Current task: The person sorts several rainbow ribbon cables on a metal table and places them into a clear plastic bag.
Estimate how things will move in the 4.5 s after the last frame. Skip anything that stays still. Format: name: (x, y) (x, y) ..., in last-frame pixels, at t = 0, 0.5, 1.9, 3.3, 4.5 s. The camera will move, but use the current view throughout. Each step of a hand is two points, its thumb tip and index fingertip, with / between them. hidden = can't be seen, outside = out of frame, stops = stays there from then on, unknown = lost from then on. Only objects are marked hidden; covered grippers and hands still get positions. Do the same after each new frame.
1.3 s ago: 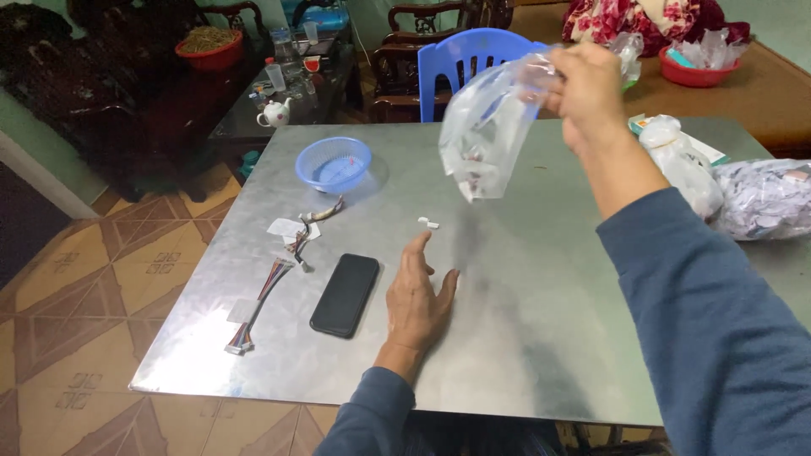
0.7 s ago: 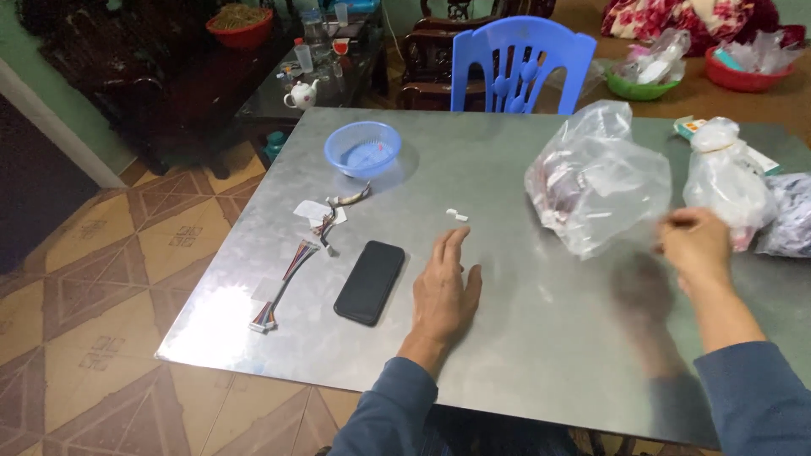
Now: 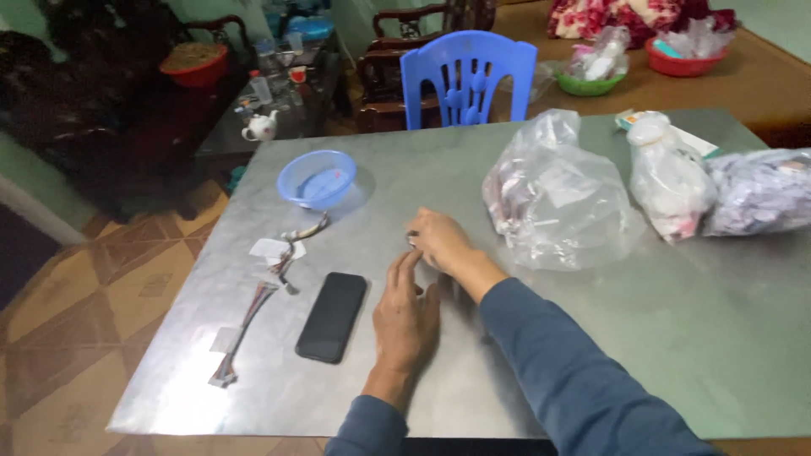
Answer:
clear plastic bag with cables: (555, 193) (555, 193) (541, 186) (527, 221) (530, 216)
small white connector pieces: (412, 238) (439, 270) hidden hidden hidden
bent cable with white tags: (289, 248) (289, 248) (289, 248) (366, 212) (411, 207)
blue plastic basket: (317, 179) (317, 179) (317, 179) (317, 179) (456, 166)
left hand: (431, 291)/(420, 253) (432, 292)/(421, 256) (428, 294)/(421, 260) (408, 240)/(384, 209) (442, 208)/(452, 186)
right hand: (407, 242)/(405, 240) (446, 271)/(444, 270) (533, 211)/(522, 215) (463, 281)/(469, 290) (466, 268)/(469, 245)

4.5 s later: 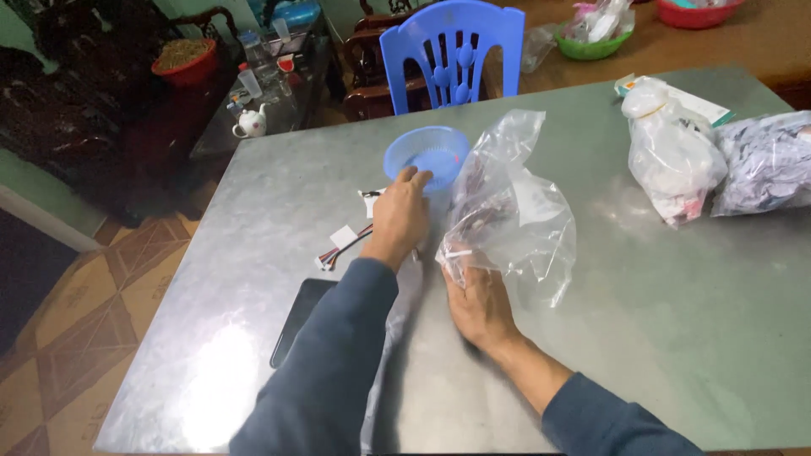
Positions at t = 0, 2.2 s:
clear plastic bag with cables: (507, 209) (474, 237)
blue plastic basket: (427, 157) (406, 170)
left hand: (419, 202)/(429, 177) (327, 341)/(270, 309)

